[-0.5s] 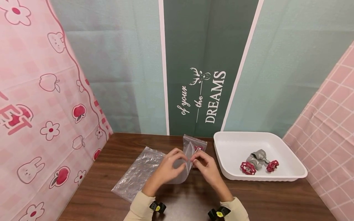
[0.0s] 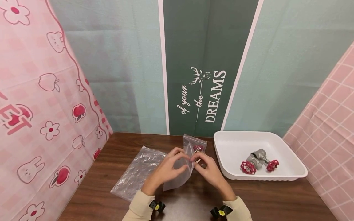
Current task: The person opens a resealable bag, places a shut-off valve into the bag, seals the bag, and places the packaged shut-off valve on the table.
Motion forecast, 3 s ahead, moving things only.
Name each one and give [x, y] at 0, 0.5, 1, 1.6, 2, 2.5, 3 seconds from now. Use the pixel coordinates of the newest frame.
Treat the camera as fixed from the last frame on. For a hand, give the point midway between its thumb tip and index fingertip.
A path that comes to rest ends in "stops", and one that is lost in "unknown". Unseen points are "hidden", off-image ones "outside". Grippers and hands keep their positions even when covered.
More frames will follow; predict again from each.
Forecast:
right hand: [196, 164] [200, 163] [203, 164] [201, 162] [204, 160] [212, 156] [223, 150]

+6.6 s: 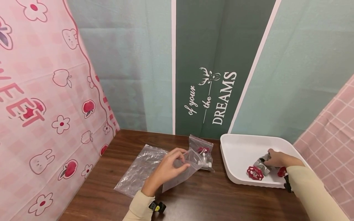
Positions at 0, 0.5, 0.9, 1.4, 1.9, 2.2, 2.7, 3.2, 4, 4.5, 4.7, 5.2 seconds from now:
clear resealable plastic bag: [181, 171] [182, 171] [182, 170] [183, 170] [184, 170] [184, 171] [186, 171] [186, 173] [187, 176] stops
metal shut-off valve with red handwheel: hidden [275, 165] [277, 164] [279, 162] [279, 160] [278, 159] [271, 158] [264, 159] [249, 162] [239, 163] [236, 163] [228, 164]
left hand: [190, 166] [190, 167] [190, 166] [191, 166] [191, 166] [191, 166] [193, 168] [196, 170] [198, 175] [200, 177] stops

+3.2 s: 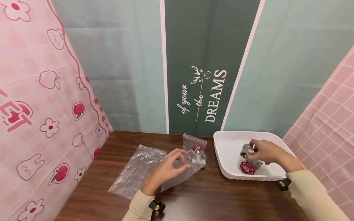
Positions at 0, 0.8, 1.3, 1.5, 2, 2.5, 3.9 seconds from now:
metal shut-off valve with red handwheel: [256, 154] [241, 158] [231, 159] [229, 159] [221, 161] [211, 165] [205, 168]
left hand: [190, 167] [192, 172] [194, 174] [194, 174] [195, 174] [195, 174] [195, 177]
right hand: [253, 156] [238, 158] [228, 159] [226, 160] [218, 163] [210, 167] [204, 172]

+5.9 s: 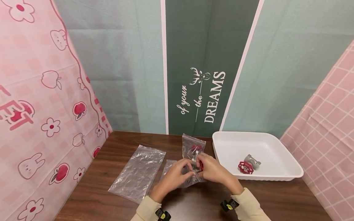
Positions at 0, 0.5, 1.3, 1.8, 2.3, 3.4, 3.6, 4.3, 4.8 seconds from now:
clear resealable plastic bag: [183, 174] [183, 176] [184, 176] [184, 176] [184, 177] [182, 182] [183, 183] stops
metal shut-off valve with red handwheel: [195, 169] [194, 170] [194, 172] [194, 174] [194, 174] [189, 170] [189, 170] [189, 172] [189, 173]
left hand: [197, 174] [196, 174] [197, 172] [195, 167] [194, 165] [183, 162] [183, 164] [185, 164] [184, 168]

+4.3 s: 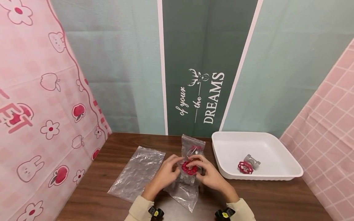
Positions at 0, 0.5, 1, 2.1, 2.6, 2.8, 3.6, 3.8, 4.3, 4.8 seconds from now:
clear resealable plastic bag: [185, 185] [185, 185] [185, 186] [186, 187] [188, 185] [189, 185] [190, 184] [190, 184] [192, 181] [193, 178]
metal shut-off valve with red handwheel: [189, 173] [189, 174] [189, 175] [188, 176] [189, 177] [190, 178] [190, 181] [191, 182] [193, 182] [194, 182]
right hand: [196, 173] [198, 174] [200, 174] [203, 173] [204, 170] [205, 170] [208, 169] [209, 169] [212, 167] [213, 165]

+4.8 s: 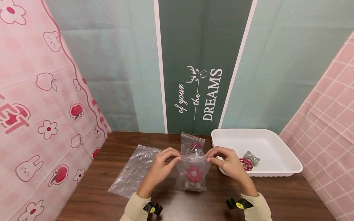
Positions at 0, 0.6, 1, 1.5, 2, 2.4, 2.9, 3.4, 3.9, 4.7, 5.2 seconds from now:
right hand: [212, 161] [213, 160] [213, 157] [203, 159] [192, 161] [191, 160] [191, 161] [191, 159] [188, 159] [193, 162] [195, 162]

